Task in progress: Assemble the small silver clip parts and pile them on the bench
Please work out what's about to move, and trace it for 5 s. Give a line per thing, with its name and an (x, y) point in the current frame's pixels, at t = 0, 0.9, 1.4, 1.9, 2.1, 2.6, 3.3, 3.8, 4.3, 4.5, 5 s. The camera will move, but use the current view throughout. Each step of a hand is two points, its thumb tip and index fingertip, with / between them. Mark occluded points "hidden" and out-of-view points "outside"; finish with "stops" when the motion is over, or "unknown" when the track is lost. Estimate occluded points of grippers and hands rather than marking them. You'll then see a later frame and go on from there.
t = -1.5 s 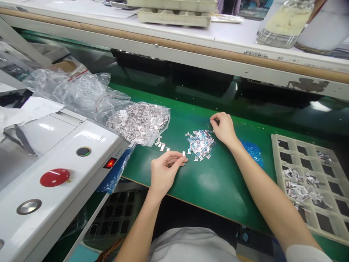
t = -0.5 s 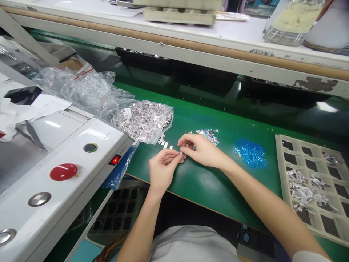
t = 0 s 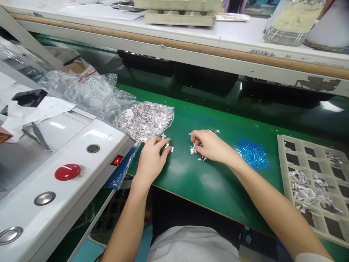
small silver clip: (172, 148) (175, 149) (183, 154) (184, 152) (182, 153) (182, 153) (193, 146) hidden hidden hidden hidden
left hand: (170, 147)/(171, 141) (176, 149)/(176, 148) (184, 154)/(183, 154) (186, 154)/(179, 153) (185, 154)/(179, 153) (185, 154)/(179, 154) (166, 147)/(168, 141) (166, 143)/(169, 146) (164, 146)/(166, 148) (165, 146)/(168, 145) (166, 149)/(167, 151)
right hand: (198, 145)/(193, 145) (214, 121)/(210, 118) (215, 121)/(211, 119) (200, 131)/(197, 133) (188, 148)/(185, 152) (186, 149)/(183, 153) (198, 146)/(192, 146) (215, 121)/(212, 119) (213, 121)/(211, 118) (214, 121)/(212, 120) (216, 119)/(214, 122)

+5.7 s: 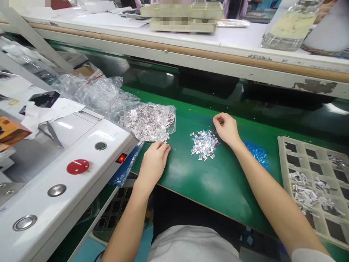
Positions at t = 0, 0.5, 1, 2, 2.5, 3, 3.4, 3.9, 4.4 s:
small silver clip: (170, 147) (170, 147) (178, 151) (193, 147) hidden hidden hidden hidden hidden
small silver clip: hidden hidden hidden (169, 146) (170, 145) (173, 149) (182, 150) (181, 152) (185, 152)
left hand: (169, 148)/(171, 150) (171, 149)/(171, 150) (177, 153)/(176, 151) (167, 145)/(171, 140) (168, 145)/(172, 146) (174, 148)/(173, 150) (186, 153)/(180, 153) (185, 154)/(175, 153) (183, 154)/(178, 152)
right hand: (215, 119)/(214, 121) (209, 120)/(208, 122) (182, 145)/(181, 150) (198, 146)/(190, 146) (216, 122)/(211, 120) (213, 121)/(211, 118) (209, 121)/(207, 123) (184, 148)/(182, 152) (189, 147)/(182, 148)

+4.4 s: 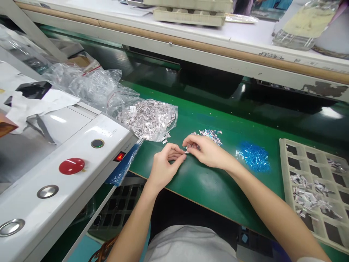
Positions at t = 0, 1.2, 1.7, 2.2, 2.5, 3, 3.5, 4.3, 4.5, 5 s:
small silver clip: hidden (187, 154) (183, 152) (183, 154) (184, 155) (196, 143) hidden hidden hidden hidden
small silver clip: hidden hidden hidden hidden hidden hidden (170, 144) (185, 156) stops
left hand: (185, 154)/(179, 152) (186, 157)/(186, 156) (185, 156)/(181, 156) (185, 156)/(180, 156) (187, 157)/(183, 157) (168, 140)/(166, 140) (169, 147)/(170, 146) (187, 159)/(184, 160) stops
right hand: (191, 147)/(184, 148) (214, 120)/(212, 119) (192, 142)/(189, 146) (186, 150)/(184, 155) (187, 153)/(183, 152) (200, 143)/(197, 142) (215, 121)/(213, 115) (196, 141)/(194, 144) (189, 153)/(186, 157) (187, 154)/(184, 156)

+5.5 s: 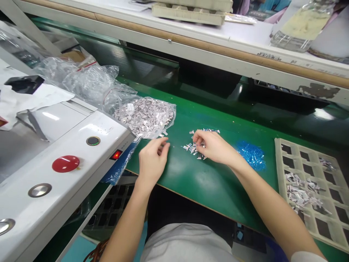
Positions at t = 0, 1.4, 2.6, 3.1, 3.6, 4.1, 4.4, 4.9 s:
small silver clip: hidden (185, 155) (184, 154) (192, 143) hidden hidden hidden hidden
small silver clip: hidden (166, 134) (166, 134) (166, 134) (167, 133) (173, 141) (177, 141) (190, 158)
left hand: (169, 144)/(170, 141) (186, 158)/(186, 155) (185, 157)/(181, 155) (178, 148)/(178, 144) (167, 136)/(168, 135) (174, 142)/(174, 141) (177, 144)/(175, 143) (187, 162)/(185, 161)
right hand: (200, 146)/(194, 145) (210, 119)/(208, 121) (187, 150)/(181, 151) (197, 144)/(192, 142) (210, 122)/(207, 119) (207, 119)/(205, 116) (211, 118)/(207, 120) (192, 156)/(188, 160)

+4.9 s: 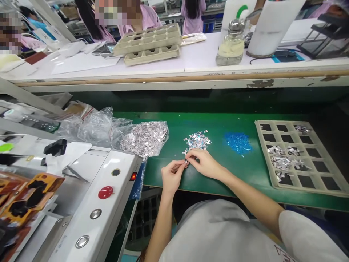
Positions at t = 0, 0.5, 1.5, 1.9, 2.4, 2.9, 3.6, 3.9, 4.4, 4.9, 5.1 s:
left hand: (186, 164)/(185, 163) (187, 165)/(186, 165) (163, 136)/(165, 131) (158, 137)/(162, 135) (160, 135)/(160, 133) (161, 133)/(163, 133) (173, 125)/(174, 126) (179, 127)/(177, 128) (177, 127)/(176, 131) (179, 133)/(178, 133) (179, 133)/(179, 133)

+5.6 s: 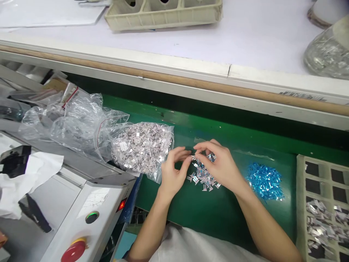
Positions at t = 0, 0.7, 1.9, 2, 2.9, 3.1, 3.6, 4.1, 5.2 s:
small silver clip: hidden hidden (185, 145) (185, 143) (190, 146) (191, 146) (192, 147) (195, 151) hidden
left hand: (187, 157)/(184, 151) (168, 142)/(171, 138) (185, 147)/(183, 143) (186, 146)/(183, 143) (192, 150)/(189, 149) (193, 150)/(189, 149) (193, 151)/(191, 149) (175, 145)/(174, 143) (169, 145)/(170, 145)
right hand: (198, 154)/(194, 151) (214, 133)/(210, 130) (211, 136)/(208, 137) (210, 136)/(207, 138) (195, 146)/(192, 148) (195, 146)/(192, 148) (195, 146)/(192, 147) (201, 150)/(193, 152) (208, 135)/(205, 130)

